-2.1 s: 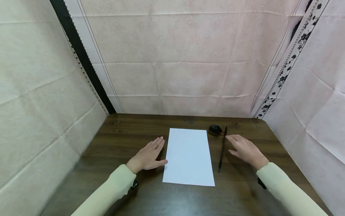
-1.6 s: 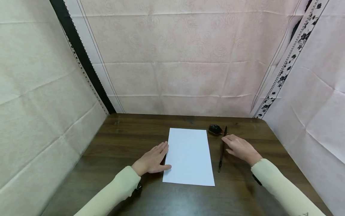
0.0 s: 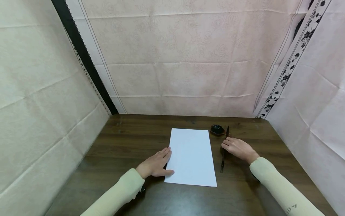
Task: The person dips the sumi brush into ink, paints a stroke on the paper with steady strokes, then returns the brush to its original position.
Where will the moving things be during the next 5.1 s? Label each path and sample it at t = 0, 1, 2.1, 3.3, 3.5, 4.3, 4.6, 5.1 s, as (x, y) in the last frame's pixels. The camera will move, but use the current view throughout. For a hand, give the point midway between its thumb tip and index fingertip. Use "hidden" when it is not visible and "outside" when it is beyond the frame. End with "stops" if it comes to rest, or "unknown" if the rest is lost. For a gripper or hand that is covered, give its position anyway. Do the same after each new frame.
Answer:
dark sumi calligraphy brush: (225, 148) (225, 147) (226, 138) (235, 109) (236, 107) (236, 111) (235, 114) (234, 118)
right hand: (225, 145) (225, 144) (224, 138) (229, 112) (230, 111) (231, 114) (230, 117) (228, 121)

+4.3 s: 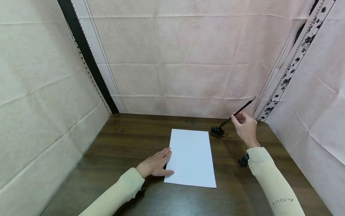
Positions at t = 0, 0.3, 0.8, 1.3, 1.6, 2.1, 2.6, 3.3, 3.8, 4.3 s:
dark sumi calligraphy brush: (237, 113) (235, 116) (235, 119) (233, 121) (232, 121) (233, 118) (231, 119) (232, 119) (231, 116) (231, 114)
right hand: (232, 115) (231, 118) (229, 122) (227, 124) (226, 124) (226, 122) (225, 123) (225, 123) (226, 120) (226, 117)

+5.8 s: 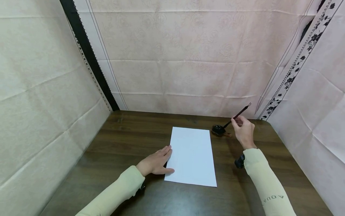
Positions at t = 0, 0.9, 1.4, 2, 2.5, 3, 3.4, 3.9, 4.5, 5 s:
dark sumi calligraphy brush: (236, 116) (235, 115) (233, 114) (233, 116) (234, 116) (234, 115) (234, 116) (236, 112) (230, 109) (218, 110)
right hand: (231, 118) (231, 116) (229, 116) (229, 118) (229, 117) (229, 117) (230, 118) (231, 115) (225, 112) (211, 114)

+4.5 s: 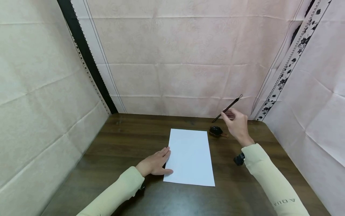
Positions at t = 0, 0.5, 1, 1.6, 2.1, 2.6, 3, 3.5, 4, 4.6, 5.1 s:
dark sumi calligraphy brush: (226, 109) (214, 111) (201, 117) (189, 126) (186, 130) (184, 133) (183, 135) (183, 134) (184, 135) (191, 134) (197, 135)
right hand: (221, 112) (208, 115) (195, 121) (184, 131) (181, 136) (180, 139) (179, 140) (179, 139) (181, 140) (187, 140) (194, 140)

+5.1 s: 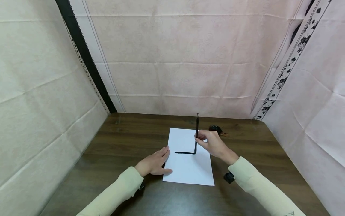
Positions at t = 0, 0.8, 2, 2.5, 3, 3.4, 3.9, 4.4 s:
dark sumi calligraphy brush: (197, 134) (202, 130) (226, 119) (227, 133) (227, 135) (226, 138) (224, 145) (223, 148)
right hand: (194, 140) (199, 135) (224, 122) (225, 132) (227, 134) (227, 137) (225, 142) (223, 145)

